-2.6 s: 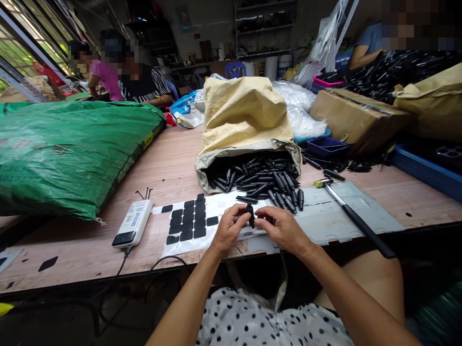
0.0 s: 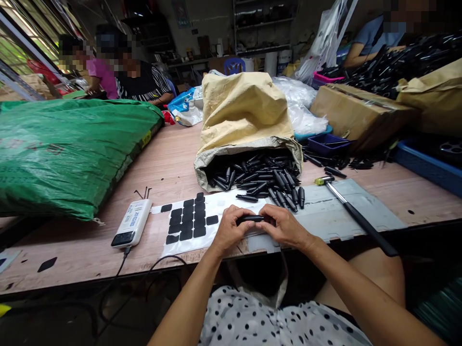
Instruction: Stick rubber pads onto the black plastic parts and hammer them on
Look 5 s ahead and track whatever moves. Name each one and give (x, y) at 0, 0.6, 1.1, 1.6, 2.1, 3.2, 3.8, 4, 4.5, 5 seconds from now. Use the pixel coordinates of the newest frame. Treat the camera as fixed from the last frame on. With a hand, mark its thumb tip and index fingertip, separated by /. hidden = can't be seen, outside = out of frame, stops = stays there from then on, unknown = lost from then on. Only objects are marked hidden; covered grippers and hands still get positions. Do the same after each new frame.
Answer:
small hammer with yellow-tipped head: (354, 211) (354, 211) (354, 211) (354, 211) (354, 211) (354, 211) (350, 205) (353, 205) (351, 213) (293, 240)
black plastic part: (247, 198) (247, 198) (247, 198) (247, 198) (247, 198) (249, 199) (252, 218) stops
left hand: (253, 222)/(255, 216) (255, 222)/(255, 214) (257, 224)/(256, 217) (257, 223)/(257, 215) (251, 221)/(256, 217) (251, 203)/(250, 195) (258, 223)/(255, 216) stops
right hand: (259, 224)/(261, 222) (258, 221)/(260, 220) (258, 222)/(260, 223) (260, 220)/(260, 223) (257, 220)/(260, 225) (275, 213)/(272, 206) (337, 195)/(343, 196) (340, 196)/(341, 198) (342, 199)/(345, 192) (287, 237)/(277, 217)

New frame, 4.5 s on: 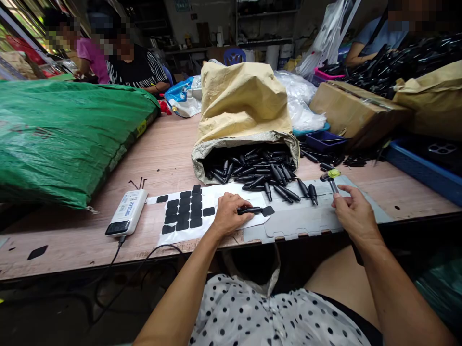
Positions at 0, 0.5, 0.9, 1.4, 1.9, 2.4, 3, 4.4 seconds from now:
small hammer with yellow-tipped head: (343, 207) (287, 230) (282, 229) (346, 198) (346, 204) stops
black plastic part: (250, 210) (250, 209) (250, 210) (251, 211) (251, 207) (265, 244) (278, 256) hidden
left hand: (253, 214)/(253, 208) (254, 214)/(253, 208) (254, 214)/(255, 208) (254, 215)/(254, 209) (252, 207)/(253, 208) (264, 245)/(265, 244) (287, 266)/(288, 256) (284, 209)/(277, 205)
right hand: (336, 194)/(339, 187) (282, 228)/(273, 208) (275, 227)/(267, 207) (338, 193)/(338, 177) (336, 195)/(334, 184) (335, 195)/(334, 184) (326, 192)/(321, 183) (331, 191)/(337, 184)

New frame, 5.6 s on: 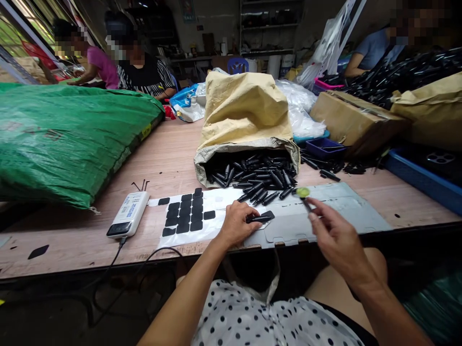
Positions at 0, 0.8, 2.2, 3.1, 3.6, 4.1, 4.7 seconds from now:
small hammer with yellow-tipped head: (323, 221) (286, 239) (342, 212) (341, 212) (342, 212) (308, 225) (283, 232)
black plastic part: (258, 219) (254, 220) (266, 230) hidden hidden hidden hidden
black plastic part: (245, 197) (245, 197) (245, 197) (242, 196) (249, 216) stops
left hand: (261, 224)/(260, 217) (257, 224)/(257, 217) (264, 232)/(265, 234) (245, 198)/(244, 193) (249, 220)/(249, 215) (254, 222)/(252, 216) (255, 222)/(252, 216)
right hand: (312, 215)/(308, 199) (282, 233)/(270, 215) (331, 198)/(331, 189) (331, 199)/(332, 189) (331, 198)/(331, 189) (297, 216)/(292, 199) (275, 225)/(267, 208)

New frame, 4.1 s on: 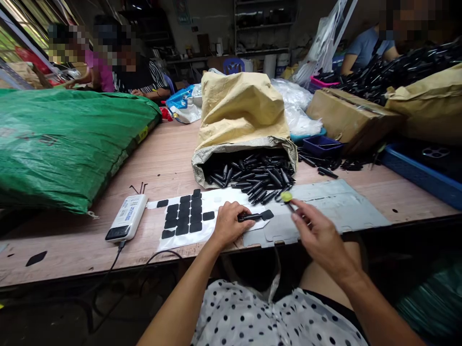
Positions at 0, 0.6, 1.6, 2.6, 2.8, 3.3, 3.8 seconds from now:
small hammer with yellow-tipped head: (307, 223) (283, 231) (342, 215) stops
left hand: (253, 221)/(251, 216) (254, 221)/(251, 215) (251, 214)/(252, 216) stops
right hand: (296, 214)/(290, 198) (274, 224)/(265, 207) (264, 218)/(263, 207) (257, 217)/(257, 215) (256, 220)/(257, 216) (254, 219)/(253, 217) (255, 218)/(260, 226)

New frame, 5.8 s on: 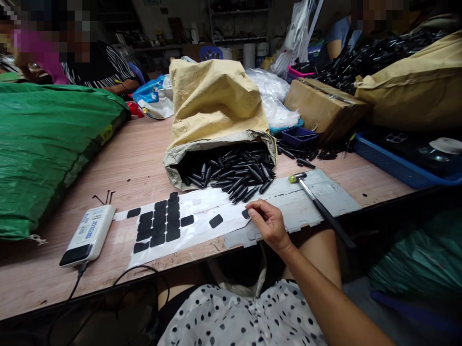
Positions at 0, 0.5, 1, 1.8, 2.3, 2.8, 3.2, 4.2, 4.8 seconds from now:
small hammer with yellow-tipped head: (320, 207) (320, 207) (320, 207) (321, 203) (270, 230) (270, 234) (324, 201) stops
right hand: (252, 211)/(248, 210) (252, 211)/(248, 210) (254, 211)/(248, 210) (308, 194)/(314, 190) (269, 228)/(257, 211) (271, 233)/(255, 216) (313, 191)/(310, 181) (242, 221)/(245, 220) (244, 220)/(247, 222)

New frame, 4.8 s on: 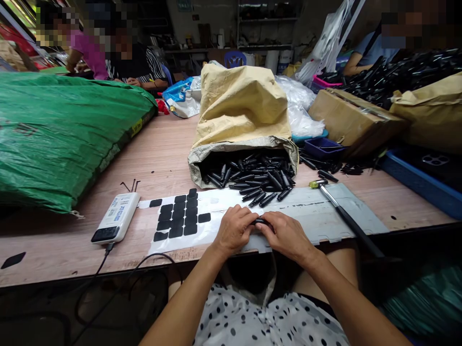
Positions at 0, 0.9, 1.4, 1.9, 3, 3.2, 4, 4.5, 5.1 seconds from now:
small hammer with yellow-tipped head: (343, 212) (343, 212) (343, 212) (346, 213) (283, 245) (287, 245) (342, 216) stops
black plastic part: hidden hidden (235, 178) (245, 208) (251, 219) (253, 220) (258, 227) hidden hidden
left hand: (253, 223)/(259, 220) (272, 303)/(272, 282) (238, 186)/(243, 183) (241, 211)/(244, 207) (256, 224)/(255, 221) (256, 224)/(255, 218) (262, 231)/(261, 228) (272, 321)/(280, 307) (219, 191)/(220, 187)
right hand: (260, 224)/(262, 227) (280, 214)/(281, 221) (282, 213)/(283, 221) (316, 199)/(317, 194) (280, 238)/(263, 219) (283, 236)/(269, 218) (330, 201)/(330, 191) stops

